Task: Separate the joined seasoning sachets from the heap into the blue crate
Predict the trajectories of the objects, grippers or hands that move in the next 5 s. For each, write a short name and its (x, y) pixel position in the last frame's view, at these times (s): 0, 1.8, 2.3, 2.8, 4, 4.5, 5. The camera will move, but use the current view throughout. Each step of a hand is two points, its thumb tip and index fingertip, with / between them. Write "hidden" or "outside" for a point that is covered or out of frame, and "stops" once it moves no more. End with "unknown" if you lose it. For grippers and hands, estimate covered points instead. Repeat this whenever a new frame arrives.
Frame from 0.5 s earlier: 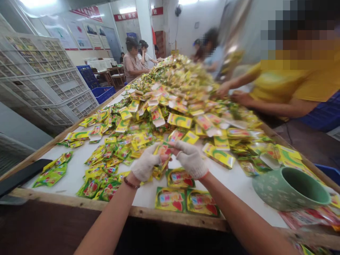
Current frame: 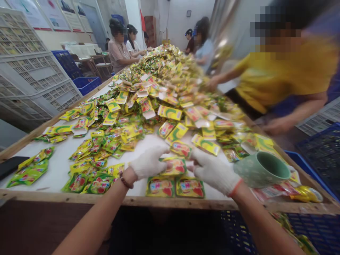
stack of yellow-green cartons: (175, 180) (182, 171) outside hidden hidden hidden hidden
small yellow seasoning sachet: hidden (144, 163) (144, 163) hidden (152, 163) stops
right hand: (189, 167)/(188, 163) (184, 192)/(167, 161) outside/(302, 252) (261, 251)/(221, 217) (128, 142)/(126, 135) (140, 124)/(143, 120) (149, 131)/(149, 127)

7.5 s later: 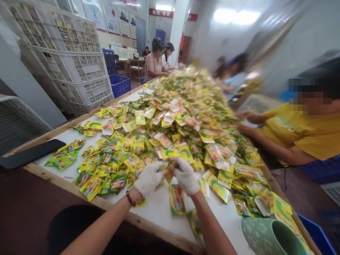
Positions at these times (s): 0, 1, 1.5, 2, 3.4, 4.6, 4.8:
yellow-green printed carton: (177, 199) (177, 199) (177, 199) (177, 199) (177, 199) (159, 208) (162, 207)
small bunch of seasoning sachets: (169, 171) (165, 170) (184, 162) (174, 160) (170, 171) hidden hidden
left hand: (169, 171)/(169, 168) (166, 168)/(159, 168) (172, 157)/(173, 154) (169, 162)/(164, 151) (160, 173)/(165, 165) (159, 195)/(160, 194) (161, 194)/(163, 187)
right hand: (173, 170)/(170, 164) (170, 167)/(175, 173) (185, 159)/(186, 158) (182, 160)/(177, 162) (175, 171)/(174, 172) (170, 197)/(168, 195) (171, 196)/(169, 197)

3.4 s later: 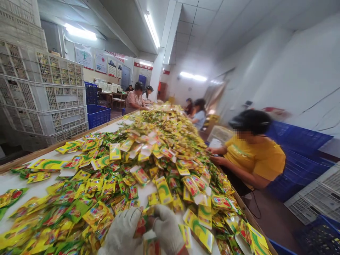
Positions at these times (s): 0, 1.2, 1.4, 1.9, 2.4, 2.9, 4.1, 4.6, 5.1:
yellow-green printed carton: (153, 247) outside outside outside outside outside outside outside outside
small bunch of seasoning sachets: hidden hidden hidden hidden hidden hidden (161, 221) (192, 233) (181, 248)
left hand: (134, 226)/(140, 212) outside outside/(136, 249) outside outside outside (157, 221)/(155, 222) outside/(169, 251) outside/(165, 243)
right hand: (152, 219)/(150, 221) outside outside outside outside (134, 237)/(134, 233) (159, 223)/(160, 214) (192, 229)/(192, 219) (180, 243)/(176, 246)

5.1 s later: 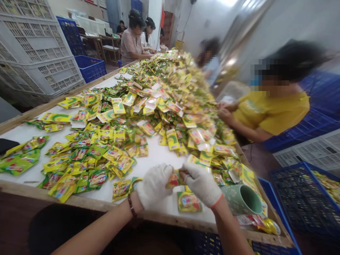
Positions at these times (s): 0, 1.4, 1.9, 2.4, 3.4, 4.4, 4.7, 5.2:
yellow-green printed carton: (174, 179) (169, 186) (166, 191) (164, 195) (165, 195) (162, 167) stops
right hand: (183, 173)/(180, 174) (175, 183)/(168, 188) unknown

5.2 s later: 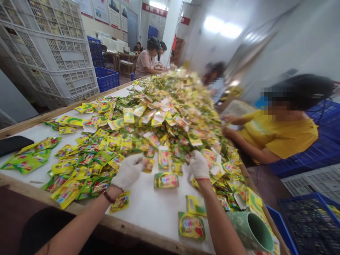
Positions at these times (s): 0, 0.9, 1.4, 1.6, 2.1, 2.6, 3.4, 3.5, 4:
yellow-green printed carton: (164, 157) (164, 157) (164, 157) (164, 157) (164, 157) (166, 153) (148, 198) (148, 199) (153, 201)
small bunch of seasoning sachets: hidden (156, 186) (155, 195) (163, 186) (159, 196) (169, 194) (163, 195) (163, 196) (161, 200)
left hand: (147, 159)/(144, 166) (150, 183)/(148, 184) (151, 193)/(151, 194) (140, 187)/(141, 187) (157, 197)/(155, 201) (169, 156)/(164, 155) (145, 203)/(150, 186) (145, 204)/(150, 187) (146, 208)/(153, 189)
right hand: (192, 156)/(188, 157) (159, 188)/(161, 188) (156, 190)/(157, 190) (162, 185)/(162, 185) (159, 197)/(161, 199) (169, 191)/(168, 187) (164, 191)/(164, 185) (163, 194)/(162, 189) (162, 201)/(161, 202)

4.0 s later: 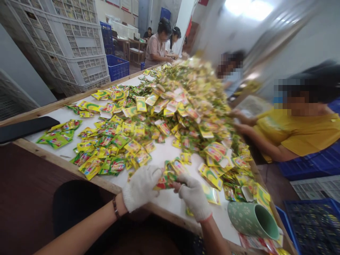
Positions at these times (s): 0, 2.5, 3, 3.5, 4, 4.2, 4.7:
yellow-green printed carton: (163, 182) (161, 181) (159, 189) (159, 190) (158, 190) (167, 181) (181, 169)
right hand: (172, 182)/(171, 184) (168, 182)/(171, 178) (168, 181)/(166, 178) (168, 179)/(166, 181) (167, 186)/(164, 188) (176, 174)/(175, 175) (185, 157)/(189, 158)

